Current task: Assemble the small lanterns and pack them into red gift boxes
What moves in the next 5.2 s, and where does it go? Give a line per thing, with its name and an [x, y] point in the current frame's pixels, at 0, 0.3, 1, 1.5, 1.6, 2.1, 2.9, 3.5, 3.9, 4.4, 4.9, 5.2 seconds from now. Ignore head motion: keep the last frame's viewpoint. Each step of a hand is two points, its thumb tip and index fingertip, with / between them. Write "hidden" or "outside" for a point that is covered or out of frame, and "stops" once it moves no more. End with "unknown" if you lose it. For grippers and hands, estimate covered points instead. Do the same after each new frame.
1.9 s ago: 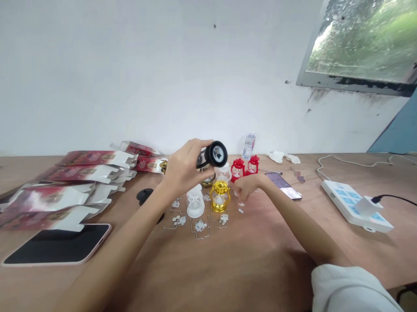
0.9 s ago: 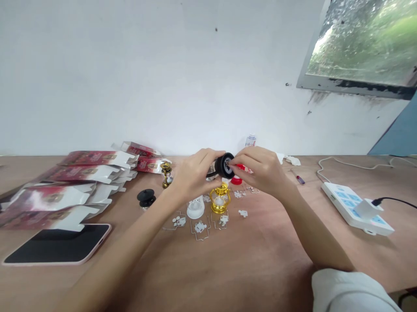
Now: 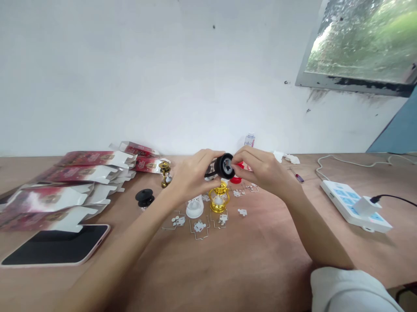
black mini lantern: [220, 166] [220, 168] [219, 169] [219, 166] [219, 166] [219, 166] [220, 168] [221, 166] [221, 163] [204, 152] [197, 145] [187, 138]
left hand: [217, 174]/[225, 157] [216, 174]/[226, 159] [217, 175]/[227, 160] [216, 176]/[226, 155] [215, 176]/[226, 155] [215, 175]/[225, 154] [220, 178]/[227, 156] [225, 177]/[229, 156] [221, 173]/[223, 153] [209, 160]/[218, 151] [203, 154]/[214, 146] [192, 148]/[188, 118]
right hand: [237, 163]/[234, 170] [233, 164]/[233, 172] [234, 165]/[233, 171] [233, 166]/[229, 168] [233, 166]/[230, 168] [233, 167]/[228, 168] [234, 165]/[233, 168] [238, 162]/[237, 166] [244, 146]/[249, 149] [216, 164]/[213, 170] [220, 166]/[234, 174] [243, 196]/[245, 197]

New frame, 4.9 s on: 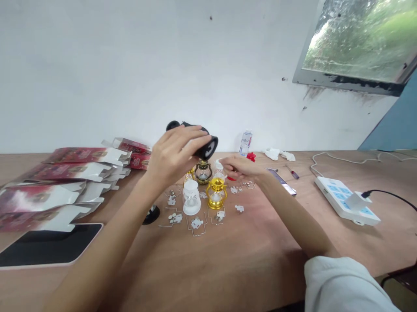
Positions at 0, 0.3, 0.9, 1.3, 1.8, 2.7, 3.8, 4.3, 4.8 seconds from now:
black mini lantern: [194, 141] [183, 134] [172, 140] [176, 141] [190, 142] [194, 146] [258, 202] [253, 190] [249, 191]
left hand: [200, 150]/[212, 143] [188, 144]/[185, 112] [176, 132]/[167, 124] [174, 130]/[171, 132] [182, 134]/[182, 138] [194, 137]/[187, 132] [267, 234]/[294, 252] [228, 270]/[260, 255] [151, 197]/[137, 177]
right hand: [218, 163]/[232, 171] [240, 192]/[242, 194] [241, 200]/[238, 206] [235, 189]/[233, 191] [198, 166]/[212, 130] [239, 154]/[245, 131] [264, 204]/[246, 189] [248, 188]/[250, 182] [245, 223]/[248, 220]

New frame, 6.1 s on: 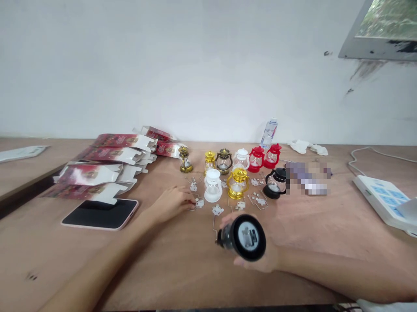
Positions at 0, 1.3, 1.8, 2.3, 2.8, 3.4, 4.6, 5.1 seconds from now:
black mini lantern: [242, 237] [223, 221] [221, 224] [221, 226] [221, 224] stops
left hand: [195, 206]/[194, 209] [221, 219]/[217, 228] [222, 223]/[220, 229] [219, 221]/[217, 236] [220, 220]/[216, 233] [218, 218]/[215, 229] [197, 197]/[194, 198] [191, 195]/[190, 200]
right hand: [234, 271]/[228, 225] [211, 244]/[214, 209] [212, 247]/[217, 213] stops

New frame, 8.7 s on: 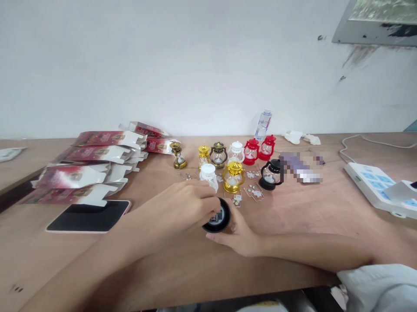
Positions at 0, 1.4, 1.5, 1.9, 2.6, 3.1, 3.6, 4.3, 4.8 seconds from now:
small white battery cover: hidden hidden hidden [196, 198] [196, 195] [203, 204] [213, 216] [211, 222] [214, 213]

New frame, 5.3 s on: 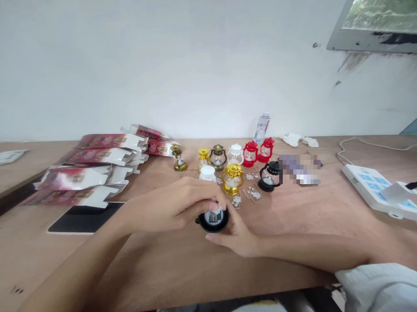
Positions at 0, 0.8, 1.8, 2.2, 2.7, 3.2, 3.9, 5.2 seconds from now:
small white battery cover: [216, 209] [213, 216] [211, 223] [211, 224] [211, 224] [211, 223] [211, 222] [216, 216]
left hand: [219, 206]/[222, 215] [217, 209]/[218, 225] [214, 212]/[217, 221] [215, 211]/[215, 221] [213, 209]/[218, 218] [217, 208]/[218, 218] [218, 212]/[223, 214] [219, 210]/[217, 214]

